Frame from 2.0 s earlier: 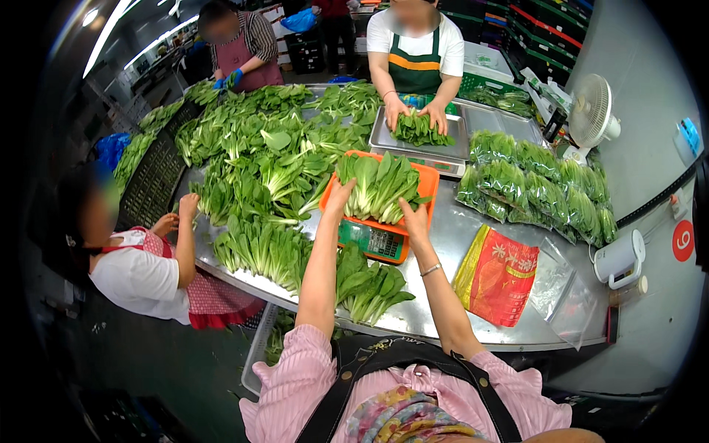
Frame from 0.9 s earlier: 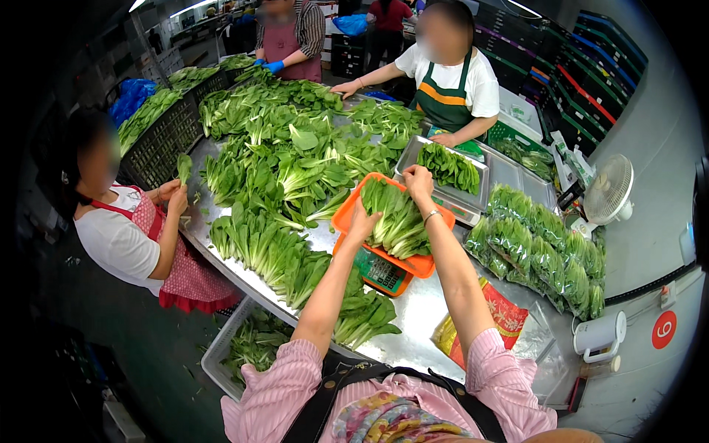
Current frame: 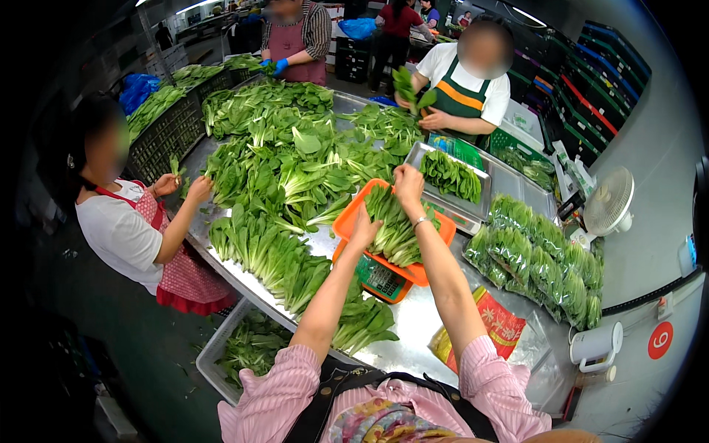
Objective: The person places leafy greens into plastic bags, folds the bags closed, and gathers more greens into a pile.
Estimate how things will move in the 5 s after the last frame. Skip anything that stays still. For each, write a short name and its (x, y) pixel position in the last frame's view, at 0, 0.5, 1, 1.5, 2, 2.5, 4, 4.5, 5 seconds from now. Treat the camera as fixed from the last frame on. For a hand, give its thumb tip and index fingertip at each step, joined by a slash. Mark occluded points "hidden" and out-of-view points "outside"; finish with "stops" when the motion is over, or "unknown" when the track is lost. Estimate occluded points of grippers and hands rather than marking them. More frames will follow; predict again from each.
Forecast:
bunch of bok choy: (398, 225) (393, 223) (389, 221) (397, 224) (395, 228) (397, 224) (479, 333) (470, 335) (469, 334)
left hand: (382, 221)/(365, 200) (367, 213)/(354, 202) (361, 214)/(361, 207) (384, 215)/(363, 205) (390, 219)/(378, 198) (389, 217)/(383, 198) (472, 345)/(471, 323) (458, 331)/(456, 321) (461, 329)/(466, 321)
right hand: (399, 169)/(399, 170) (379, 224)/(388, 230) (383, 229)/(390, 235) (406, 272)/(412, 281) (443, 304)/(441, 307) (417, 239)/(411, 239) (477, 345)/(488, 341) (475, 345)/(484, 353) (470, 342)/(476, 348)

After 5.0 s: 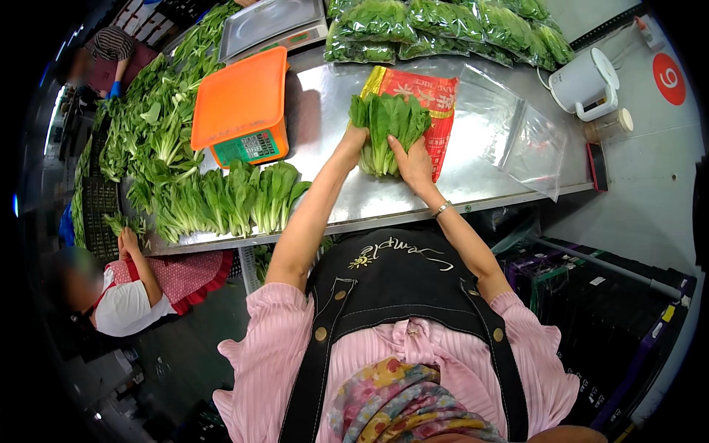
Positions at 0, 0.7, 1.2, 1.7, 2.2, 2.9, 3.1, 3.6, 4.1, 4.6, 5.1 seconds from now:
bunch of bok choy: (388, 131) (398, 138) (372, 138) (370, 139) (369, 138) (370, 139) (370, 139) (372, 139) (366, 140) stops
red and yellow rice bag: (410, 117) (410, 117) (410, 117) (410, 117) (410, 117) (410, 117) (410, 117) (410, 117) (360, 116) (370, 118) (373, 120)
left hand: (372, 131)/(377, 120) (395, 133)/(374, 111) (390, 149)/(341, 128) (381, 147)/(326, 126) (379, 138)/(330, 131) (382, 139)/(333, 134) (380, 138)/(332, 134) (382, 140)/(328, 132) (382, 134)/(333, 147) (375, 148)/(324, 124) (383, 153)/(332, 127)
right hand: (390, 139)/(415, 141) (395, 157)/(403, 148) (381, 151)/(386, 144) (386, 178)/(394, 175) (356, 183)/(352, 186) (354, 181)/(349, 183) (351, 185)/(348, 187) (400, 167)/(397, 163) (390, 145)/(399, 139) (374, 157)/(367, 164) (407, 169)/(398, 160)

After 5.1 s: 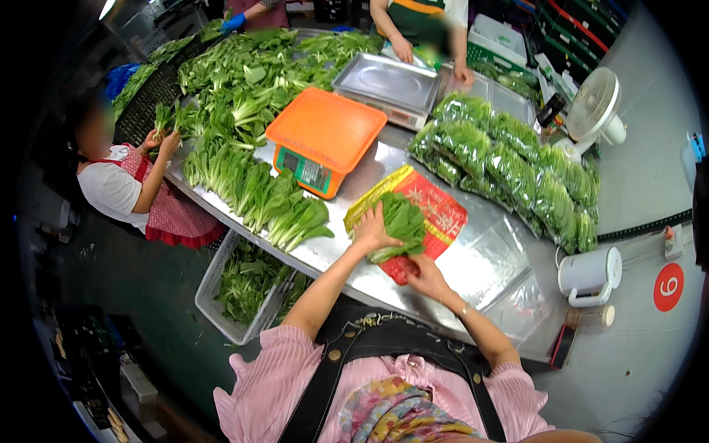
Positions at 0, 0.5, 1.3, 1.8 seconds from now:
left hand: (402, 248)/(379, 202) (387, 235)/(383, 205) (379, 214)/(379, 203) (382, 213)/(379, 208)
right hand: (412, 272)/(410, 260) (401, 238)/(395, 233) (391, 231)/(389, 223) (394, 231)/(393, 223)

